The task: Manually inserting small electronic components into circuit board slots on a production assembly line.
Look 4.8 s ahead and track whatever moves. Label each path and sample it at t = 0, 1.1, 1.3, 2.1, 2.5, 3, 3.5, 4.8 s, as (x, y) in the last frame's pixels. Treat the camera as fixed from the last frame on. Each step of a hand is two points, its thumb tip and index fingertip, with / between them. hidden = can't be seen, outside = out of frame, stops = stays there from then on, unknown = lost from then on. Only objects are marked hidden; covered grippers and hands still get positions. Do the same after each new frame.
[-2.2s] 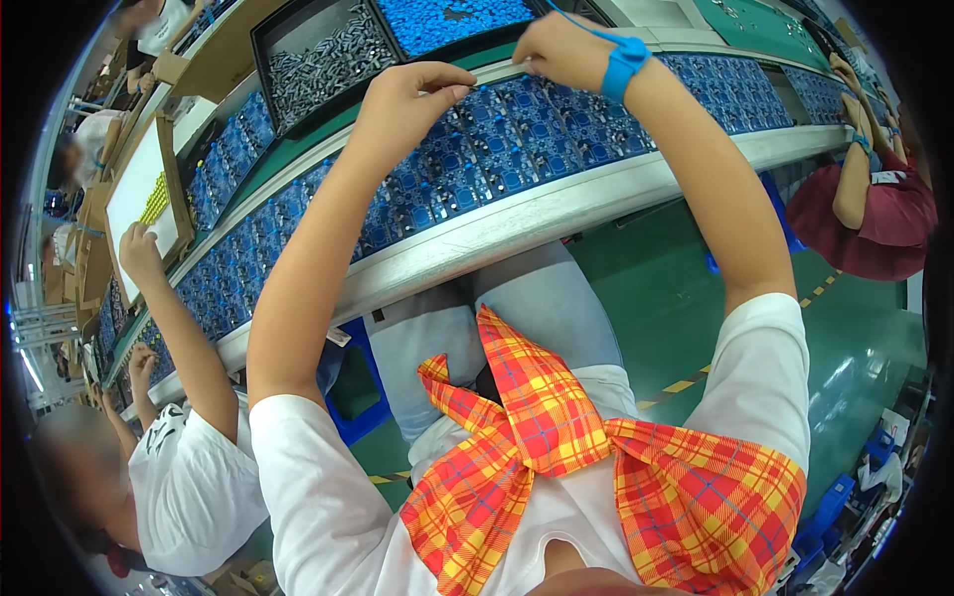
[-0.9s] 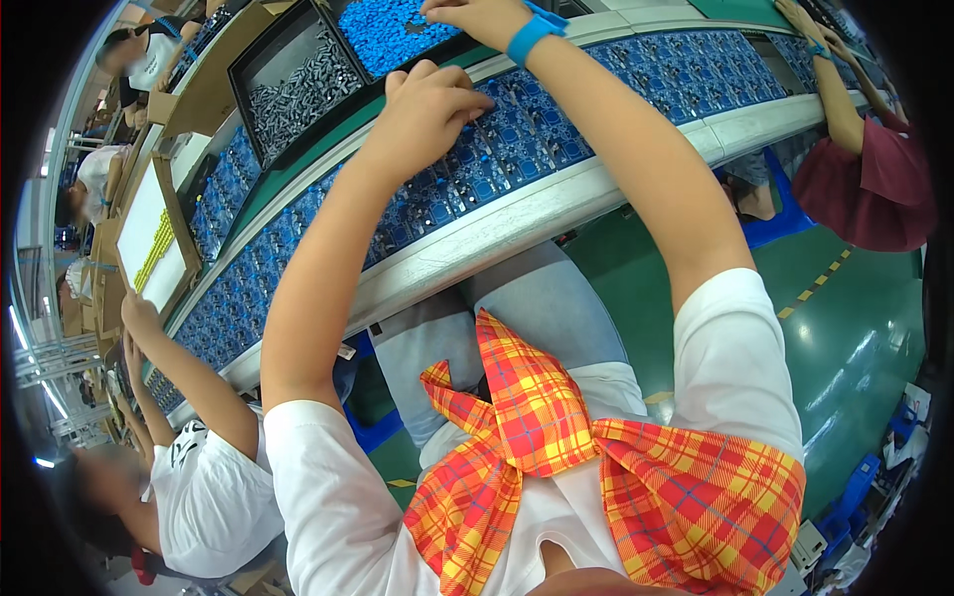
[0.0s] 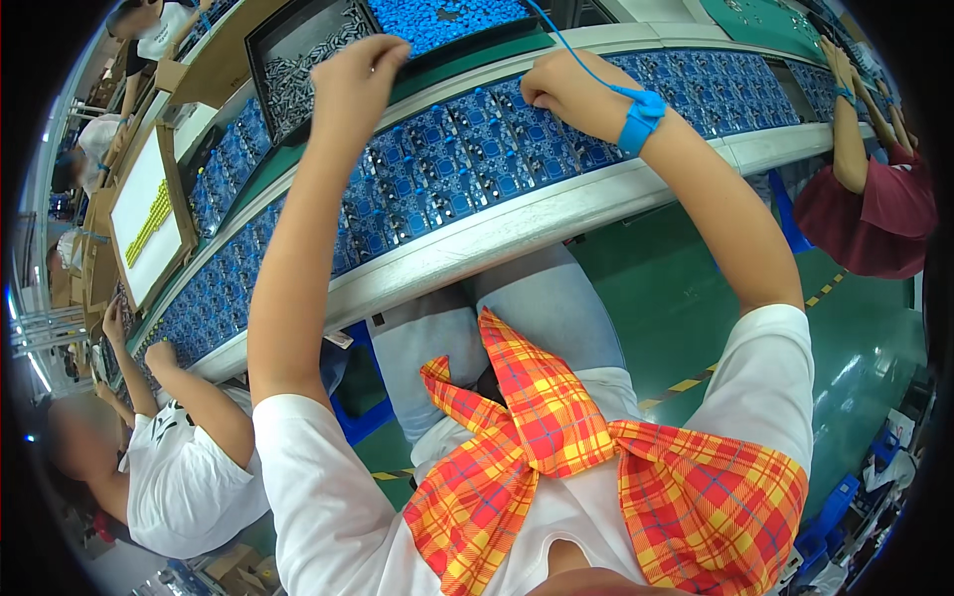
small black capacitor: (405, 58) (499, 115) (503, 116) (515, 143) hidden hidden hidden hidden
small black capacitor: hidden hidden hidden hidden hidden (332, 80) (390, 64) (529, 181)
left hand: (403, 49)/(399, 46) (492, 116)/(497, 105) (493, 118)/(498, 110) (512, 136)/(516, 134) (522, 136)/(531, 131) (327, 81)/(323, 72) (378, 70)/(380, 60) (524, 172)/(528, 171)
right hand: (538, 95)/(536, 94) (529, 96)/(531, 93) (535, 101)/(532, 96) (446, 25)/(451, 26) outside (559, 130)/(547, 123) (561, 128)/(554, 124) (448, 38)/(459, 31)

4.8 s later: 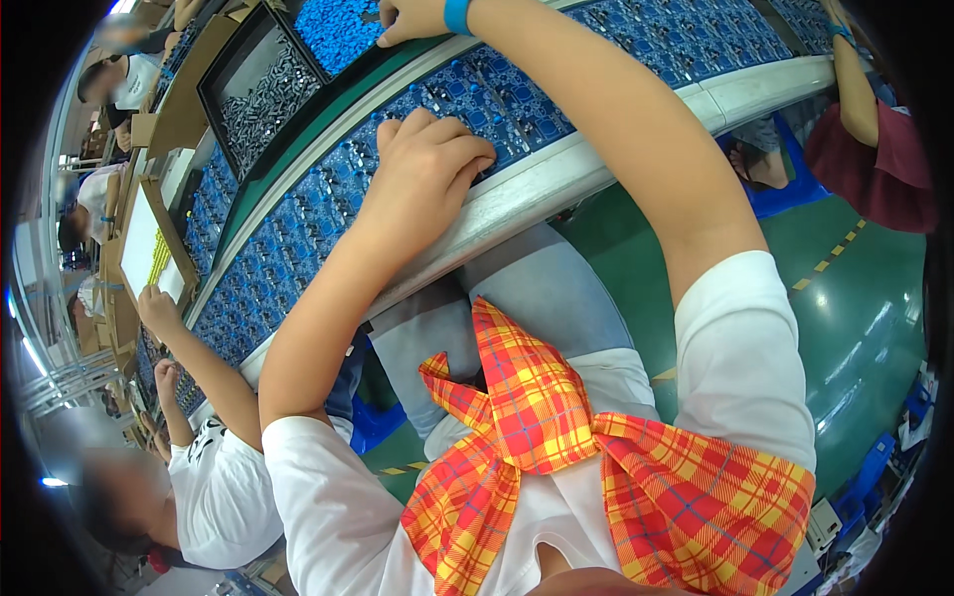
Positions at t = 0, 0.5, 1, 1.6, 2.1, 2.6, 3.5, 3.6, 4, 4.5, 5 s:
left hand: (478, 161)/(483, 158) (465, 164)/(470, 160) (442, 98)/(444, 71) (307, 73)/(300, 74) (301, 78)/(298, 79) (308, 70)/(308, 72) (318, 70)/(317, 73) (318, 71)/(318, 74) (316, 74)/(317, 74) (316, 67)/(317, 69) (320, 64)/(322, 69)
right hand: (385, 37)/(397, 25) (387, 20)/(392, 16) outside (508, 17)/(502, 16) (520, 25)/(511, 27) (527, 29)/(520, 30) (534, 32)/(525, 32) (535, 33)/(529, 34) (529, 33)/(523, 34) (536, 27)/(528, 28) (426, 23)/(423, 16)

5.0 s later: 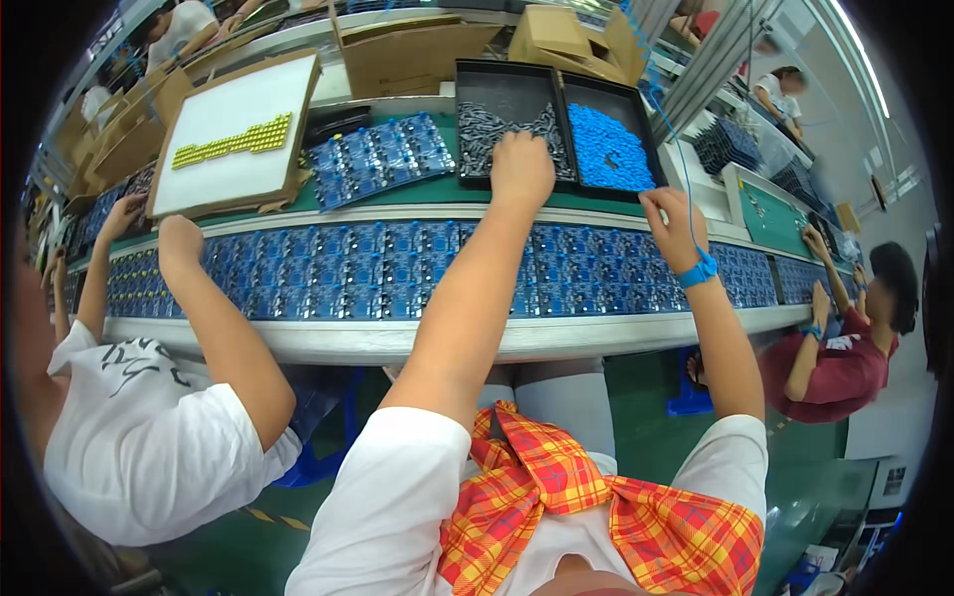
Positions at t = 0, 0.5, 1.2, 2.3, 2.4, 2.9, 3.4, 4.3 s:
left hand: (545, 151)/(536, 153) (541, 158)/(539, 154) (537, 153)/(538, 147) (550, 163)/(550, 156) (554, 171)/(553, 165) (569, 184)/(568, 177) (563, 180)/(563, 170) (535, 177)/(533, 173)
right hand: (643, 199)/(641, 193) (590, 171)/(588, 168) (584, 189)/(586, 183) (728, 199)/(734, 195) (787, 229)/(794, 225) (599, 114)/(610, 90) (824, 262)/(740, 109) (782, 279)/(727, 181)

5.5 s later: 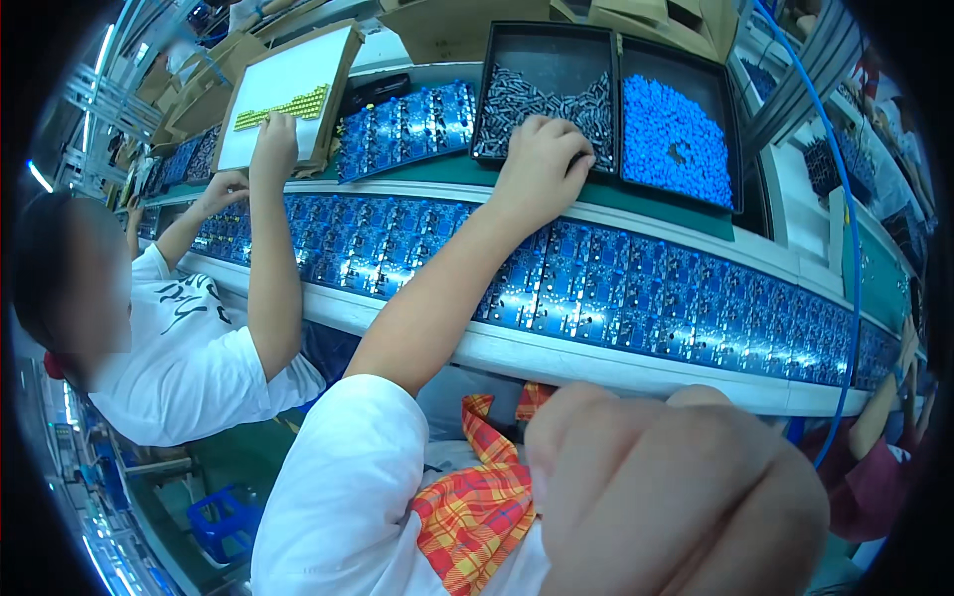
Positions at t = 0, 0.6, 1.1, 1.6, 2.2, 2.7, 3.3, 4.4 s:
left hand: (587, 158)/(587, 152) (584, 156)/(582, 150) (588, 157)/(586, 151) (588, 159)/(587, 154) (587, 154)/(585, 151) (590, 143)/(589, 136) (573, 145)/(571, 138) (583, 143)/(583, 137)
right hand: (661, 489)/(583, 259) (615, 453)/(574, 274) (518, 420)/(482, 273) (380, 389)/(368, 274) (373, 331)/(373, 277) (419, 267)/(426, 239) (657, 144)/(664, 147) (700, 108)/(689, 104)

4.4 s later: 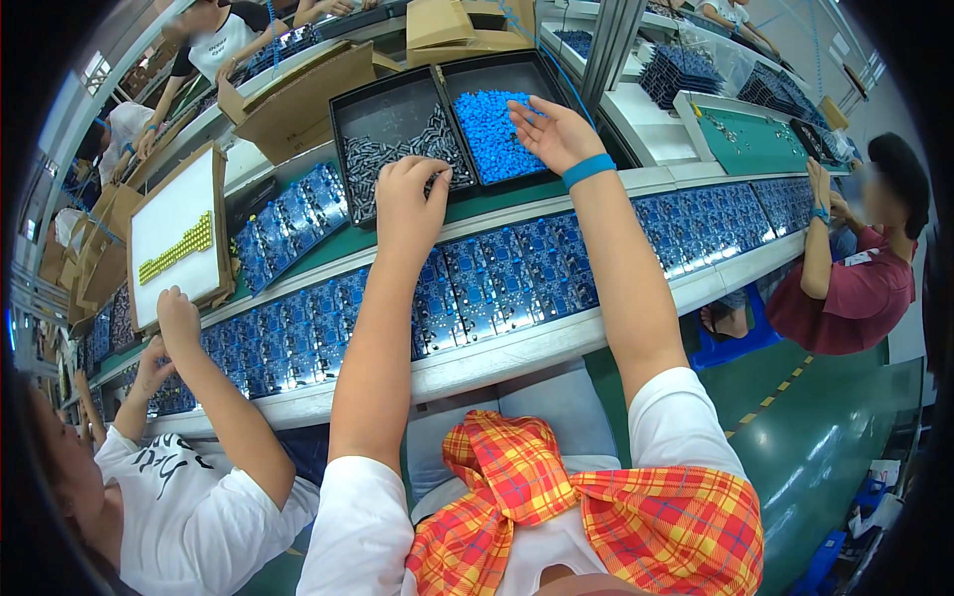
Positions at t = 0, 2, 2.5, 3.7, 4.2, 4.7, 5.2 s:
small black capacitor: hidden hidden (447, 153) (391, 146) (420, 150) (553, 234) (536, 231)
small blue component: (529, 101) (533, 102) (538, 101) (533, 98) (548, 87) (654, 289) hidden
right hand: (529, 98)/(519, 99) (537, 94)/(533, 100) (541, 97)/(536, 103) (537, 91)/(531, 94) (554, 85)/(546, 87) (663, 289)/(655, 272) (631, 298)/(628, 287)

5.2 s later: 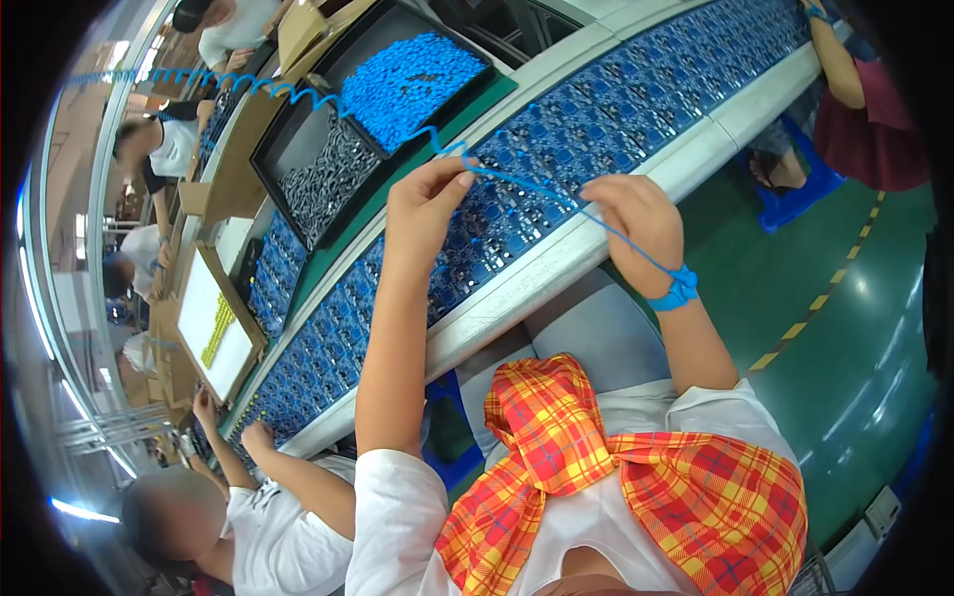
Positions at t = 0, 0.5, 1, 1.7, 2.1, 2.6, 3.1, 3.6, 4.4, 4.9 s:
small black capacitor: (471, 168) (504, 147) (520, 145) hidden hidden hidden hidden hidden hidden hidden
left hand: (470, 178)/(474, 165) (495, 152)/(495, 144) (510, 143)/(517, 137) (526, 136)/(535, 134) (526, 147)/(531, 143) (558, 144)/(553, 125) (554, 130)/(550, 116) (535, 136)/(533, 129) (554, 85)/(551, 82) (495, 42)/(445, 33)
right hand: (608, 197)/(596, 186) (598, 242)/(586, 229) (603, 239)/(588, 227) (712, 145)/(704, 139) (765, 90)/(760, 83) (754, 59)/(752, 55) (743, 58)/(742, 59) (734, 72)/(733, 74) (726, 80)/(723, 80) (724, 86)/(720, 86)

